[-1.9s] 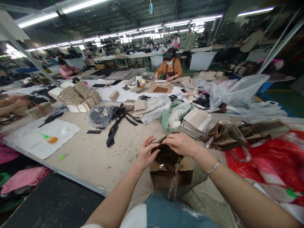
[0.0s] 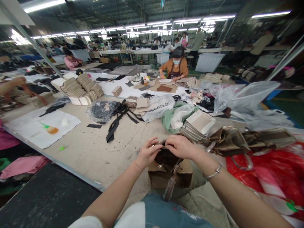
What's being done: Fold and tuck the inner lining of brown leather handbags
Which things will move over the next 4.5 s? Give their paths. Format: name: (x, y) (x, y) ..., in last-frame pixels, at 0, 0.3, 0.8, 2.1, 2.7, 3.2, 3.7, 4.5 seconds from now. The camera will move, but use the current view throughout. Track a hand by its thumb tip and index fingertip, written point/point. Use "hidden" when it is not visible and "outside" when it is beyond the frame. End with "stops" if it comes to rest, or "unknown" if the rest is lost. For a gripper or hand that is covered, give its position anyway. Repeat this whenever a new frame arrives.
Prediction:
left hand: (158, 150)/(162, 147) (158, 150)/(162, 145) (158, 148)/(161, 147) (158, 147)/(161, 147) (159, 147)/(161, 146) (161, 147)/(161, 141) (160, 144)/(162, 141) (161, 144)/(163, 143)
right hand: (167, 146)/(167, 148) (167, 145)/(167, 148) (169, 145)/(167, 145) (166, 146)/(163, 146) (166, 144)/(166, 146) (165, 141)/(167, 144) (166, 140)/(168, 143) (167, 140)/(169, 140)

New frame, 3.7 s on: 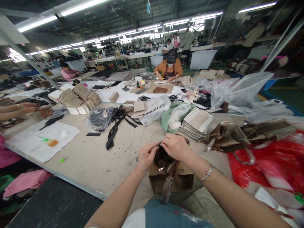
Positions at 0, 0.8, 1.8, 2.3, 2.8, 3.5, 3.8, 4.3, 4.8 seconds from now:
brown leather handbag: (166, 161) (167, 163) hidden hidden (167, 159) (169, 158) stops

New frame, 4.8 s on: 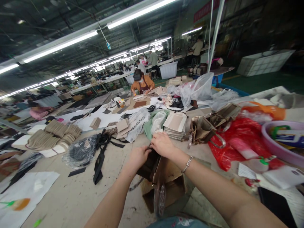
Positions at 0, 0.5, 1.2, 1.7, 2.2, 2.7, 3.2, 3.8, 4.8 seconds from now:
left hand: (150, 150)/(149, 152) (149, 149)/(149, 152) (151, 145)/(152, 148) (153, 144)/(151, 147) (150, 143)/(147, 147) (141, 156)/(139, 164) (133, 171)/(134, 174) (154, 153)/(154, 152) (152, 150)/(153, 151)
right hand: (151, 146)/(154, 144) (153, 145)/(156, 145) (156, 142)/(154, 138) (155, 174)/(161, 147) (175, 172)/(175, 146) (169, 158)/(170, 159) (166, 154)/(168, 156) (166, 157)/(164, 150) (158, 151)/(161, 153)

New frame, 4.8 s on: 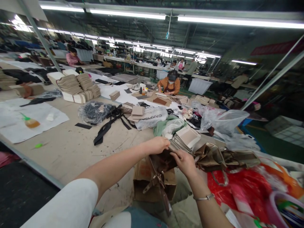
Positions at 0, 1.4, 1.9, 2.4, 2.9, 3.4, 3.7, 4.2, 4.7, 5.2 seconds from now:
brown leather handbag: (162, 166) (166, 168) (166, 168) (165, 166) (166, 166) (166, 165) (167, 164) (167, 163) (168, 164) (169, 165)
left hand: (167, 148)/(166, 149) (170, 153)/(169, 153) (170, 151)/(169, 152) (168, 155)/(172, 141) (165, 150)/(163, 146) (165, 145)/(163, 145) (165, 144)/(163, 145) (165, 143)/(164, 144) (164, 144)/(163, 145) (166, 156)/(166, 135)
right hand: (172, 153)/(172, 156) (176, 160)/(178, 168) (174, 162)/(179, 167) (172, 152)/(175, 158) (172, 155)/(176, 163) (169, 154)/(171, 152) (170, 150)/(173, 156) (172, 154)/(177, 159) (167, 148)/(168, 147) (169, 146)/(171, 151)

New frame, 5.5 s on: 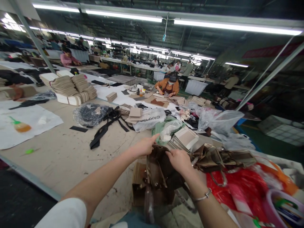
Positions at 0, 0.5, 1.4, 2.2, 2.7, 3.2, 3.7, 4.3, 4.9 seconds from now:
left hand: (152, 150)/(160, 135) (163, 154)/(165, 152) (164, 155)/(164, 145) (161, 152)/(161, 153) (161, 150)/(161, 151) (161, 149)/(161, 151) (161, 150)/(162, 151) (161, 148)/(161, 149) (161, 146)/(161, 148)
right hand: (167, 152)/(170, 158) (170, 154)/(172, 161) (169, 151)/(170, 156) (169, 151)/(170, 155) (169, 152)/(170, 155) (168, 154)/(167, 150) (167, 149)/(165, 148) (167, 148)/(165, 148) (165, 151)/(164, 145)

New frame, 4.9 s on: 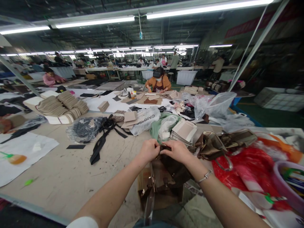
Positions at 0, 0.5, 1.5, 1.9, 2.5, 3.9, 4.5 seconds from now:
brown leather handbag: (167, 170) (166, 169) (166, 169) (166, 171) (164, 171) (162, 174) (162, 174)
left hand: (157, 147)/(158, 148) (158, 148)/(157, 144) (159, 147)/(161, 147) (157, 146)/(159, 147) (157, 155)/(156, 142) (151, 149)/(150, 151) (153, 152)/(149, 152)
right hand: (162, 150)/(161, 145) (163, 146)/(162, 146) (164, 147)/(161, 142) (161, 153)/(159, 147) (161, 147)/(163, 149) stops

